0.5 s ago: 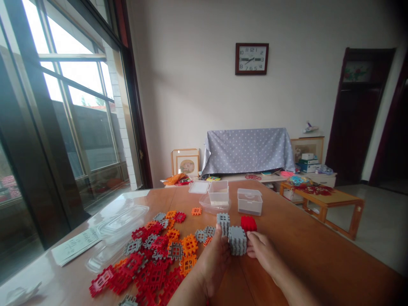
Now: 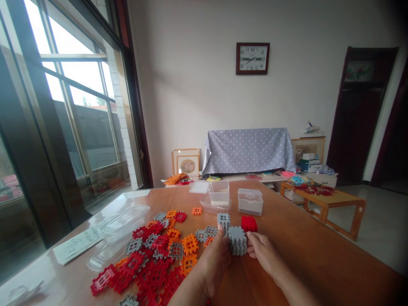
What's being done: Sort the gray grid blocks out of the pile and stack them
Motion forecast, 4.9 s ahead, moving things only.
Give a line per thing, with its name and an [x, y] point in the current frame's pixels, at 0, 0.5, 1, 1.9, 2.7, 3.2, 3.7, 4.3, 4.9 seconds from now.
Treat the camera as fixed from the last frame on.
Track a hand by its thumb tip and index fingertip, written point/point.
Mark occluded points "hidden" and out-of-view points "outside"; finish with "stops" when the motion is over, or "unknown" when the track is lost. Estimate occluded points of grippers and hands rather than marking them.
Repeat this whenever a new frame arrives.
left hand: [221, 227]/[232, 236] [224, 225]/[242, 230] [221, 223]/[230, 225] [145, 213]/[160, 212] unknown

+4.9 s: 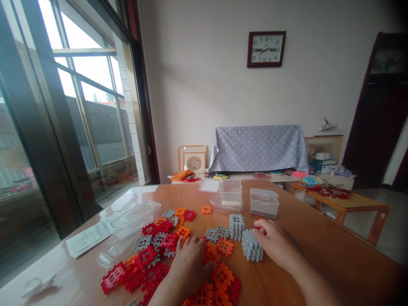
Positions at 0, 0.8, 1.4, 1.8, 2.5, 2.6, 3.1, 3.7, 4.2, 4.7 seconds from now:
gray grid block: [222, 232] [222, 232] [222, 232] [222, 232] [219, 227] [219, 228] [218, 222] [222, 242] [223, 245] [239, 216]
left hand: [213, 265]/[208, 254] [215, 268]/[208, 256] [217, 270]/[209, 259] [214, 251]/[212, 240] [216, 234]/[219, 234] [215, 232]/[218, 231] [218, 233]/[212, 233] [217, 233]/[216, 232] [217, 232]/[214, 231] [214, 228]/[210, 235]
right hand: [255, 230]/[254, 230] [254, 234]/[252, 231] [249, 223]/[249, 231] [257, 215]/[253, 223] [262, 212]/[255, 217] [261, 213]/[255, 217] [239, 232]/[238, 217] [234, 253]/[223, 227] [233, 254]/[223, 234] [244, 222]/[242, 210]

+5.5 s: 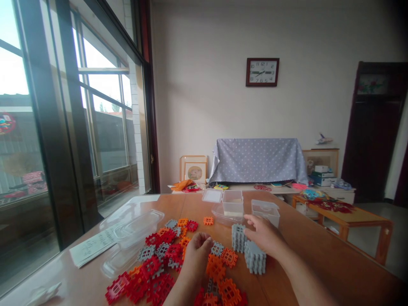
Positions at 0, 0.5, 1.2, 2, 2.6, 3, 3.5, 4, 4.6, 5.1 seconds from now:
gray grid block: [217, 249] [217, 249] [217, 249] [213, 243] [210, 238] [210, 241] [216, 239] [214, 238] [216, 237] [220, 242]
left hand: [214, 238]/[210, 243] [214, 237]/[211, 242] [205, 246]/[208, 242] [206, 255]/[207, 251] [203, 234]/[202, 242] [208, 240]/[204, 236] [211, 238]/[206, 235] [210, 237]/[208, 231] [213, 238]/[211, 236] [215, 239]/[214, 238]
right hand: [247, 230]/[244, 217] [248, 235]/[239, 219] [220, 280]/[215, 258] unknown

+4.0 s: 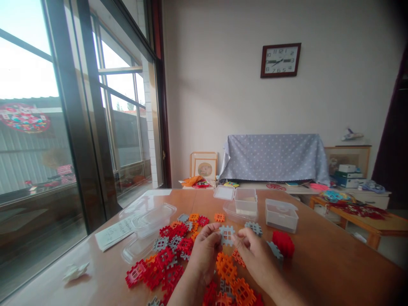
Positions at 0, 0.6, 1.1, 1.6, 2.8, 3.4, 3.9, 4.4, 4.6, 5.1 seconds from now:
gray grid block: [227, 235] [230, 234] [234, 240] [255, 220] [253, 225] stops
left hand: [223, 234]/[220, 228] [226, 235]/[224, 233] [229, 236]/[227, 235] [223, 230]/[221, 233] [223, 231]/[220, 234] [220, 235]/[216, 233] [210, 237]/[209, 231] [206, 242]/[208, 239] [202, 247]/[204, 242] [210, 251]/[215, 239]
right hand: [233, 238]/[236, 242] [240, 243]/[237, 225] [244, 250]/[237, 231] [260, 226]/[258, 215] [259, 234]/[252, 218] [249, 253]/[240, 240] outside/[226, 278] [237, 282]/[224, 266] [234, 289]/[222, 269] [235, 291]/[223, 272]

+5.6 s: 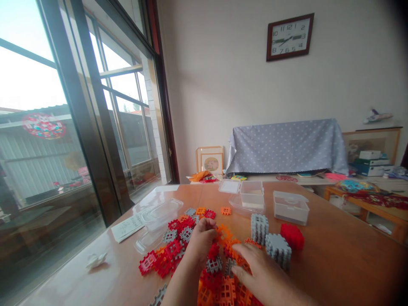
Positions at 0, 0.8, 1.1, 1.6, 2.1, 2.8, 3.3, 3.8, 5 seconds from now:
orange grid block: hidden hidden hidden hidden hidden hidden hidden [204, 230] [218, 223]
left hand: [217, 237]/[215, 226] [214, 233]/[211, 226] [213, 231]/[211, 224] [206, 226]/[202, 220] [209, 227]/[204, 221] [209, 223]/[205, 223] [207, 219]/[204, 224] [208, 220]/[206, 224] [220, 226]/[217, 224]
right hand: [237, 268]/[230, 250] [246, 254]/[238, 242] [236, 257]/[234, 238] [229, 259]/[221, 238] [225, 241]/[220, 225] [228, 235]/[224, 227] [233, 238]/[230, 243] [233, 243]/[231, 249] [224, 231]/[223, 221]

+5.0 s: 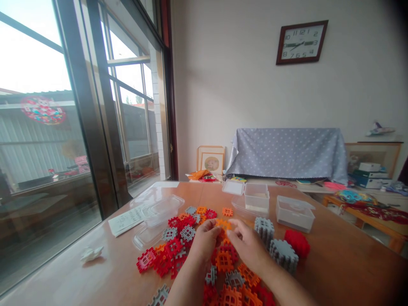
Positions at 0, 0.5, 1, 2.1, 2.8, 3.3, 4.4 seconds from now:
orange grid block: [224, 224] [223, 223] [225, 229] [229, 237] stops
orange grid block: [224, 261] [224, 261] [224, 261] [224, 261] [224, 260] [225, 258] [230, 251]
left hand: [226, 227]/[221, 225] [224, 226]/[217, 228] [222, 229]/[219, 227] [216, 221]/[213, 223] [217, 220]/[213, 223] [217, 220]/[214, 224] [223, 263]/[224, 253]
right hand: [229, 233]/[227, 223] [231, 229]/[230, 220] [230, 236]/[228, 219] [235, 241]/[231, 238] [228, 276]/[224, 252] [229, 271]/[223, 254] [239, 243]/[232, 236]

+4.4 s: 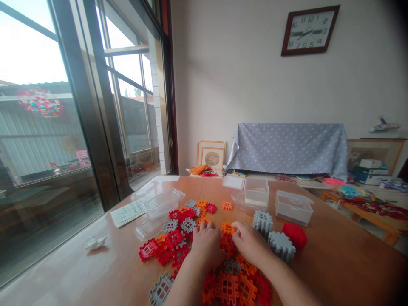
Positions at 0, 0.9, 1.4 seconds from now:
orange grid block: [228, 242] [223, 229] [229, 222]
left hand: [222, 253]/[223, 244] [219, 222]/[217, 221] [214, 218]/[212, 216]
right hand: [237, 235]/[231, 228] [227, 241]/[222, 217] [231, 229]/[232, 214]

